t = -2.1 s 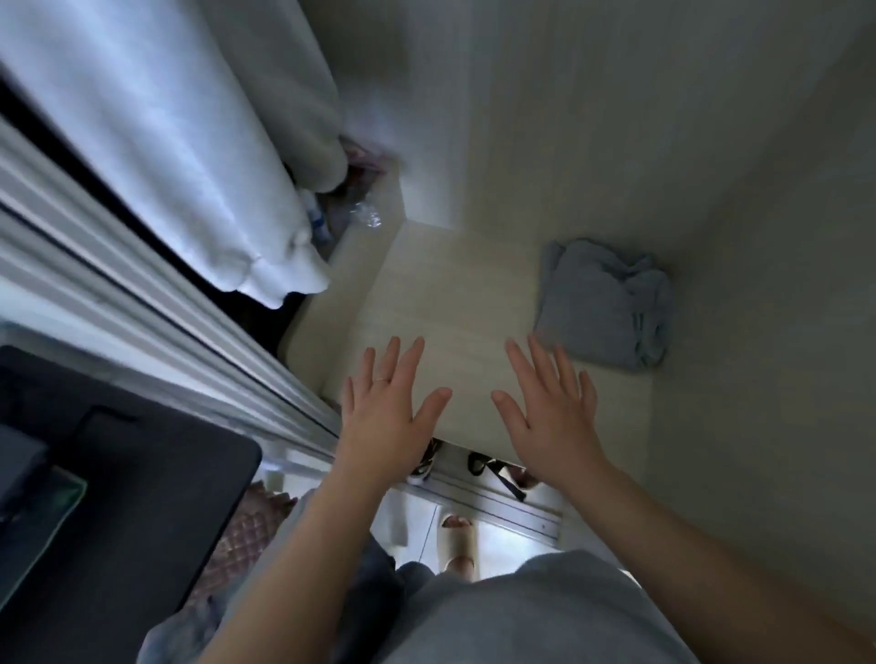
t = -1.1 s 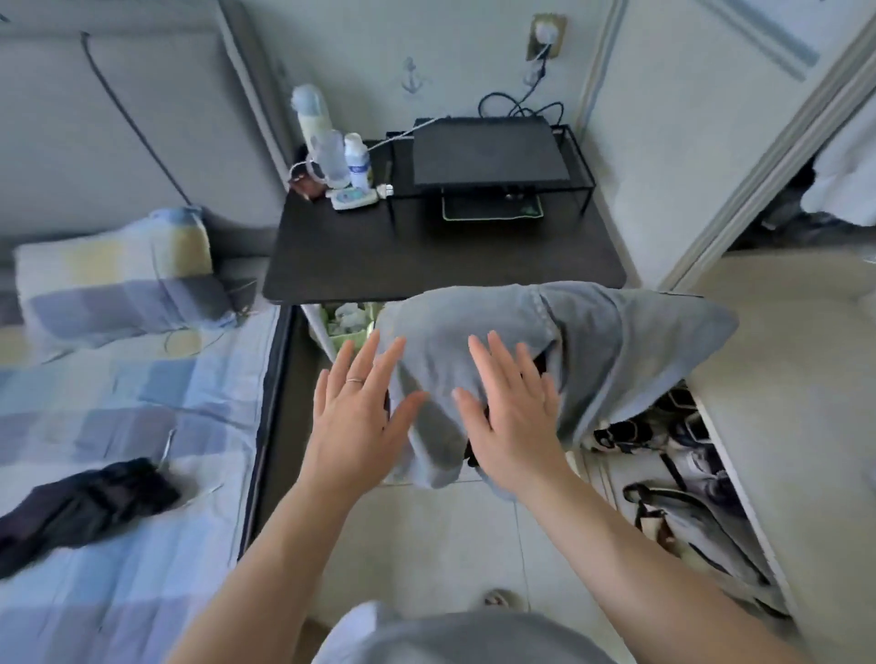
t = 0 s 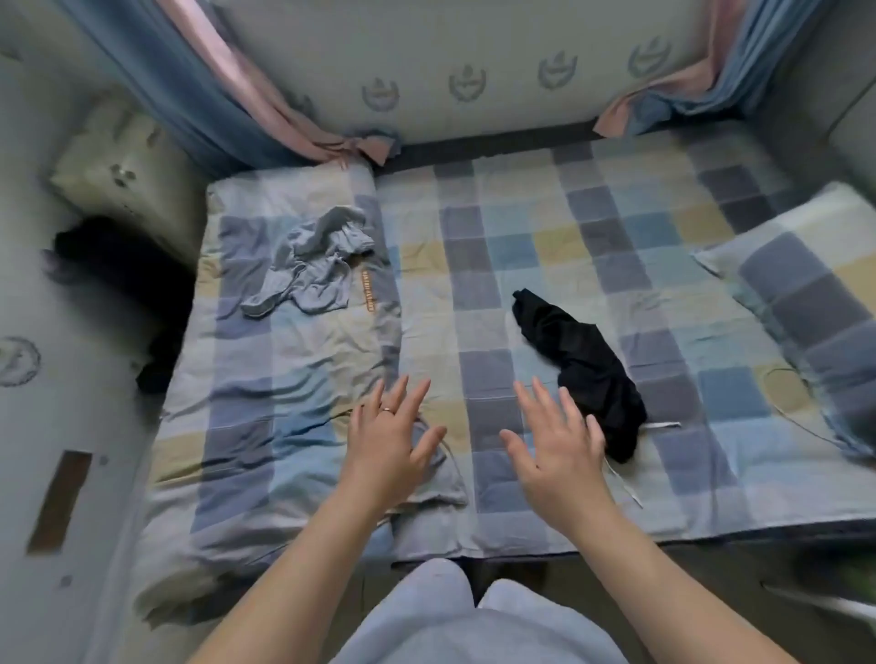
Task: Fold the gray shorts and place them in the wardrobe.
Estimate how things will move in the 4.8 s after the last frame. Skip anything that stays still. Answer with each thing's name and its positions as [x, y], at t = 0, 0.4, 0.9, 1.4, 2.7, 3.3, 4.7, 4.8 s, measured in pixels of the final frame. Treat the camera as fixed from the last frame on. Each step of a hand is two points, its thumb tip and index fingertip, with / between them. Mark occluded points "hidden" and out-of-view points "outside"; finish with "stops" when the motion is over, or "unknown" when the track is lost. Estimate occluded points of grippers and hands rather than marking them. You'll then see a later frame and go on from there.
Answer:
light gray shorts: [312, 263] [312, 263] [312, 263] [312, 263] [291, 295] [330, 406] [381, 466] [390, 440]
left hand: [439, 421]/[423, 374] [398, 362]/[385, 326] [289, 309]/[287, 292] [290, 314]/[282, 290] [287, 374]/[284, 368] [296, 414]/[299, 427] [364, 443]/[375, 450] [353, 414]/[367, 416]
right hand: [508, 431]/[517, 381] [457, 358]/[461, 314] [331, 300]/[338, 276] [316, 318]/[321, 298] [336, 333]/[335, 342] [372, 389]/[381, 408] [368, 346]/[367, 361] [399, 329]/[399, 338]

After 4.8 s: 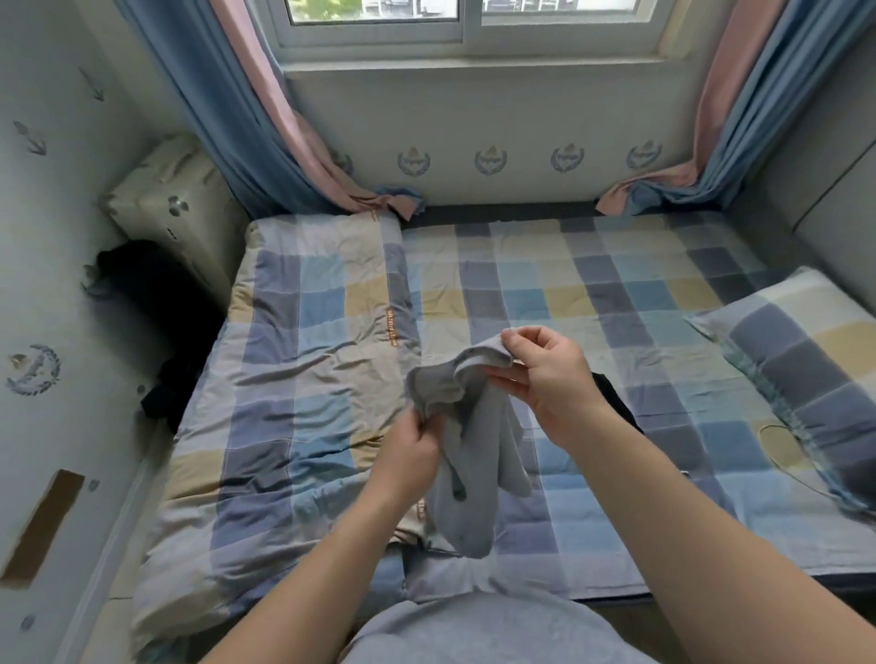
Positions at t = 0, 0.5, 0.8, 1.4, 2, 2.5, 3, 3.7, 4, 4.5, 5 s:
light gray shorts: [472, 438] [459, 401] [477, 409] [556, 387] [487, 402] [484, 428] [547, 404] [524, 359] [523, 407] [460, 439] [506, 410]
left hand: [441, 412]/[450, 416] [455, 331]/[471, 336] [478, 296]/[493, 301] [576, 404]/[556, 391] [464, 340]/[478, 345] [424, 331]/[442, 329] [566, 382]/[536, 346] [505, 399]/[513, 415] [462, 371]/[475, 370] [489, 362]/[509, 365] [408, 378]/[421, 374]
right hand: [501, 333]/[501, 340] [483, 444]/[476, 397] [486, 376]/[481, 389] [546, 291]/[535, 307] [535, 338]/[527, 338] [522, 397]/[536, 406] [535, 295]/[541, 284] [610, 293]/[599, 287] [611, 361]/[606, 357] [507, 372]/[501, 337] [566, 324]/[556, 330]

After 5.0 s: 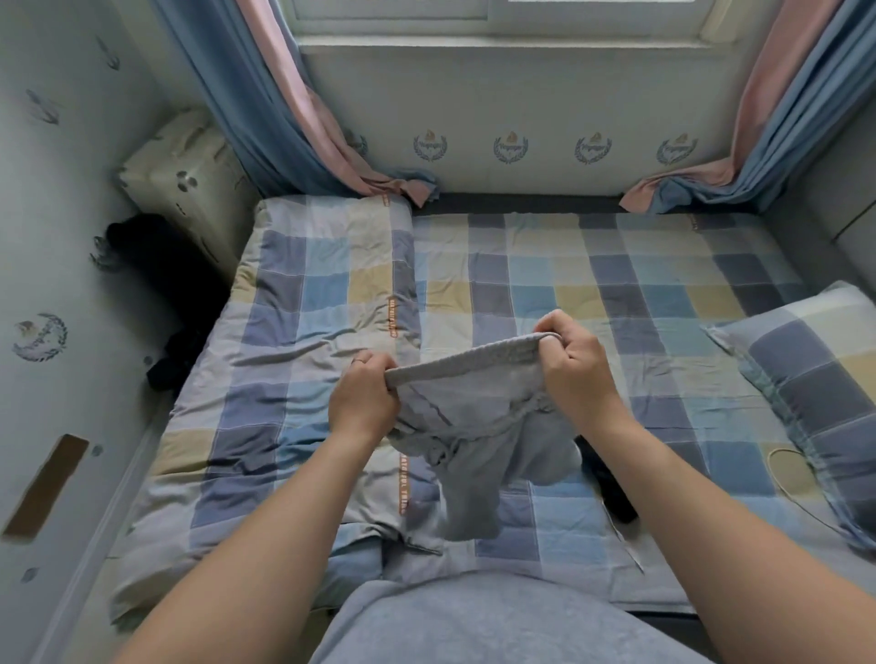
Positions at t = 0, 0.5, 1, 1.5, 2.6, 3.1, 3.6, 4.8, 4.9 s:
light gray shorts: [479, 424] [483, 445] [463, 429] [468, 349] [456, 251] [475, 255] [483, 308] [338, 333] [319, 302]
left hand: [381, 382]/[394, 379] [338, 421]/[344, 412] [303, 394]/[316, 393] [346, 257]/[347, 257] [296, 111]/[287, 110] [321, 109]/[327, 137] [482, 95]/[484, 99] [270, 259]/[280, 235] [255, 242]/[258, 218]
right hand: [544, 342]/[532, 348] [603, 392]/[599, 395] [665, 384]/[652, 378] [615, 253]/[611, 240] [656, 75]/[649, 73] [669, 75]/[669, 98] [513, 104]/[509, 108] [364, 248]/[368, 234] [343, 230]/[345, 215]

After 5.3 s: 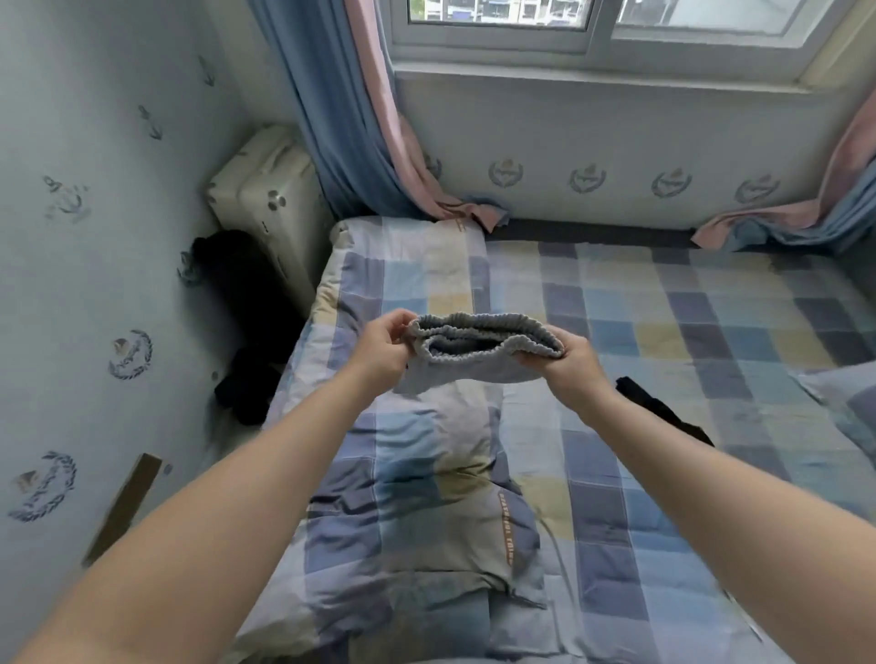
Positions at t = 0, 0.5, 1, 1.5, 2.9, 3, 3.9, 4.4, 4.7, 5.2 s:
light gray shorts: [476, 349] [451, 514] [455, 498] [455, 491] [497, 602] [510, 613] outside hidden hidden hidden
left hand: [411, 351]/[423, 339] [390, 610]/[408, 597] [414, 539]/[419, 531] [419, 448]/[409, 443] [463, 571]/[454, 571] [472, 581]/[462, 581] outside unknown
right hand: [513, 359]/[514, 340] [486, 600]/[480, 592] [487, 529]/[492, 532] [471, 451]/[485, 440] [523, 564]/[528, 574] [540, 575]/[542, 588] outside unknown

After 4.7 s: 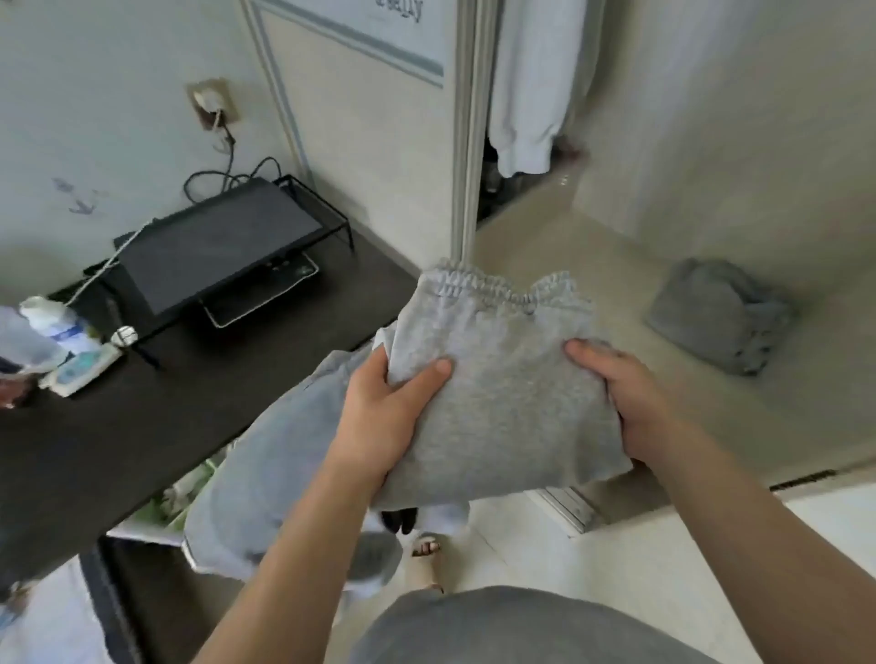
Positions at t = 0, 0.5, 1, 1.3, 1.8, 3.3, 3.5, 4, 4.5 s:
light gray shorts: [500, 390] [634, 323] [652, 289] [706, 295] [722, 299] [708, 315] stops
left hand: [447, 360]/[434, 355] [609, 272]/[597, 273] [632, 250]/[631, 248] [680, 263]/[684, 253] [693, 294]/[700, 275] [619, 299]/[618, 273] [618, 284]/[615, 255] [607, 348]/[589, 309] [504, 519]/[468, 472]
right hand: [558, 349]/[544, 355] [698, 306]/[686, 315] [708, 279]/[721, 280] [759, 289]/[781, 286] [737, 311]/[756, 296] [656, 315]/[679, 304] [650, 309]/[674, 295] [643, 359]/[656, 326] [538, 501]/[528, 448]

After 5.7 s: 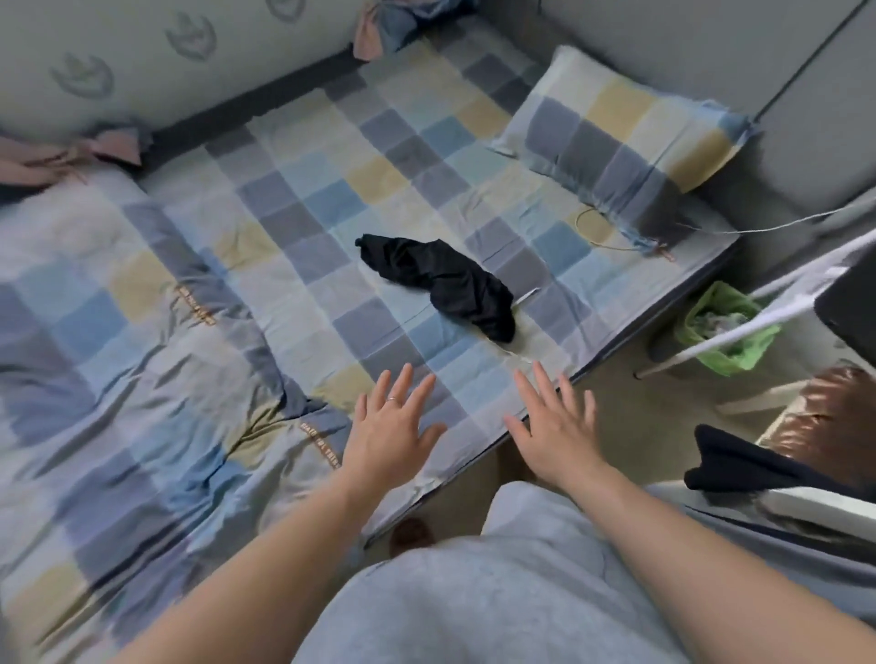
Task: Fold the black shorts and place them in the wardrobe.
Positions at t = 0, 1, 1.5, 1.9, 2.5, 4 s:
black shorts with white drawstring: [445, 281] [445, 281] [442, 289] [459, 295] [475, 319] [405, 289]
left hand: [443, 418]/[431, 369] [520, 346]/[500, 324] [495, 326]/[481, 320] [495, 326]/[492, 328] [430, 300]/[439, 306] [263, 294]/[277, 269]
right hand: [508, 410]/[518, 367] [534, 317]/[515, 297] [508, 303]/[497, 297] [512, 299]/[515, 295] [478, 234]/[470, 231] [509, 117]/[484, 112]

